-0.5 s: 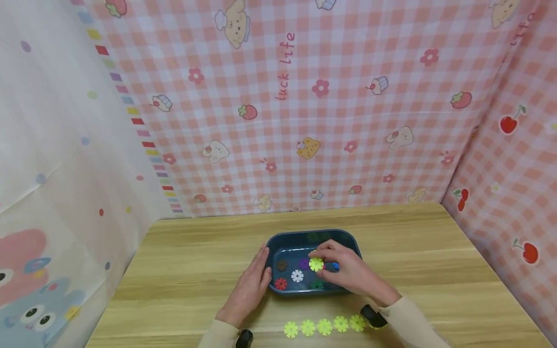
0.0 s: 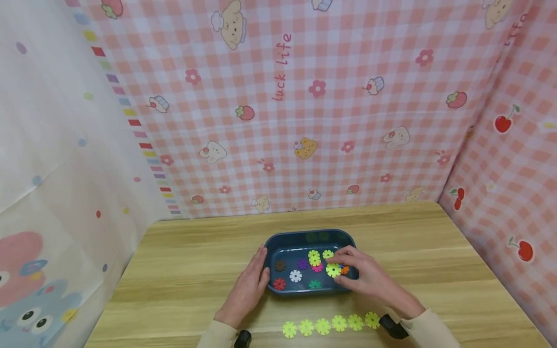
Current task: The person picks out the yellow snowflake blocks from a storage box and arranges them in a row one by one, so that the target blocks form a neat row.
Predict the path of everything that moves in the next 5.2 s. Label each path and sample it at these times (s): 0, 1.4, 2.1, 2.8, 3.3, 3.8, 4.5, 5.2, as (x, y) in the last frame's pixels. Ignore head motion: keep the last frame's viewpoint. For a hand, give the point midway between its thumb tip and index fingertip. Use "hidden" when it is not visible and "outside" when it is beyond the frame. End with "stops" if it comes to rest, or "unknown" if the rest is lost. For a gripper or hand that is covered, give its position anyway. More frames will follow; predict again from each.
yellow snowflake block: (333, 270) (376, 297) (389, 313) (390, 318) stops
right hand: (326, 266) (366, 291) (376, 307) (379, 311) (378, 311) (376, 302) (357, 273) (331, 256)

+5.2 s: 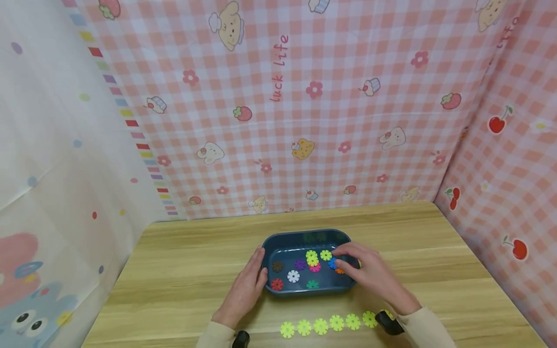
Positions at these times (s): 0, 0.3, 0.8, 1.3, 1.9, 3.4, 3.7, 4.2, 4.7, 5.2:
yellow snowflake block: (312, 260) (312, 260) (312, 260) (312, 260) (312, 260) (312, 258) (315, 255) (320, 253) (331, 255) (340, 263)
right hand: (328, 255) (320, 251) (311, 250) (308, 251) (307, 255) (306, 256) (309, 253) (314, 251) (324, 253) (333, 260)

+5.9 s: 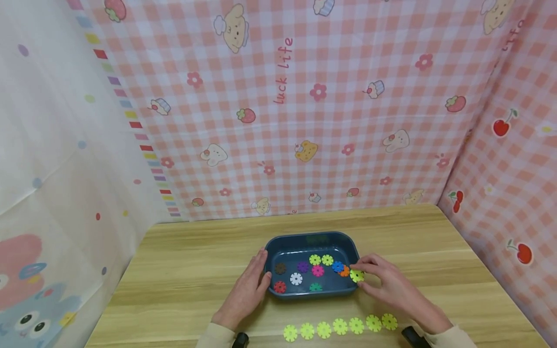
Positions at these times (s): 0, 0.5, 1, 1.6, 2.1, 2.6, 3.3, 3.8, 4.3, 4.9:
yellow snowflake block: (357, 276) (370, 286) (383, 294) (398, 303) (406, 312) (407, 315) (408, 317) (407, 317) (407, 317) hidden
right hand: (349, 271) (361, 282) (373, 289) (387, 299) (396, 309) (396, 312) (396, 313) (385, 278) (356, 259) (331, 251)

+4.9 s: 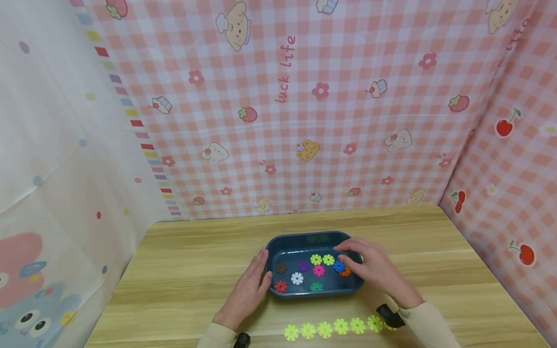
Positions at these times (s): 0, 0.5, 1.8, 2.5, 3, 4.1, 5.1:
yellow snowflake block: (328, 260) (328, 260) (322, 266) (321, 269) (321, 267) (325, 262) (342, 264)
right hand: (332, 251) (321, 250) (315, 261) (317, 265) (316, 265) (319, 260) (336, 261)

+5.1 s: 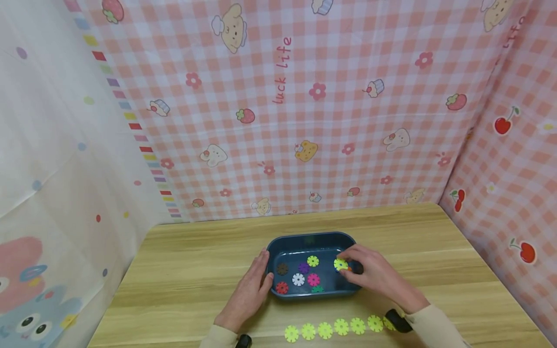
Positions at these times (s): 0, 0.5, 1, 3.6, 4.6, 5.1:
yellow snowflake block: (341, 264) (351, 267) (361, 270) (414, 294) (425, 304) (425, 309)
right hand: (335, 261) (344, 264) (354, 267) (405, 291) (415, 300) (416, 304)

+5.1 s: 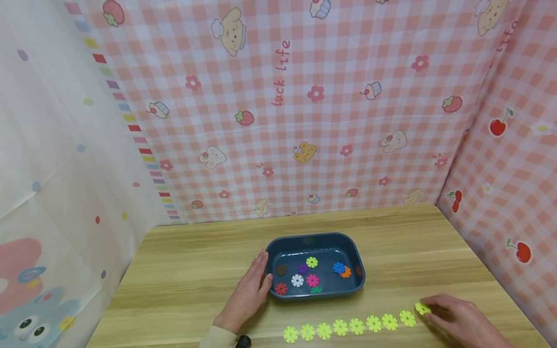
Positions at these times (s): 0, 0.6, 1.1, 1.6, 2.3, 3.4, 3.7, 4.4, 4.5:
right hand: (414, 304) (414, 308) (416, 311) (413, 308) (379, 274) (329, 262) (320, 261) (310, 259) (310, 258)

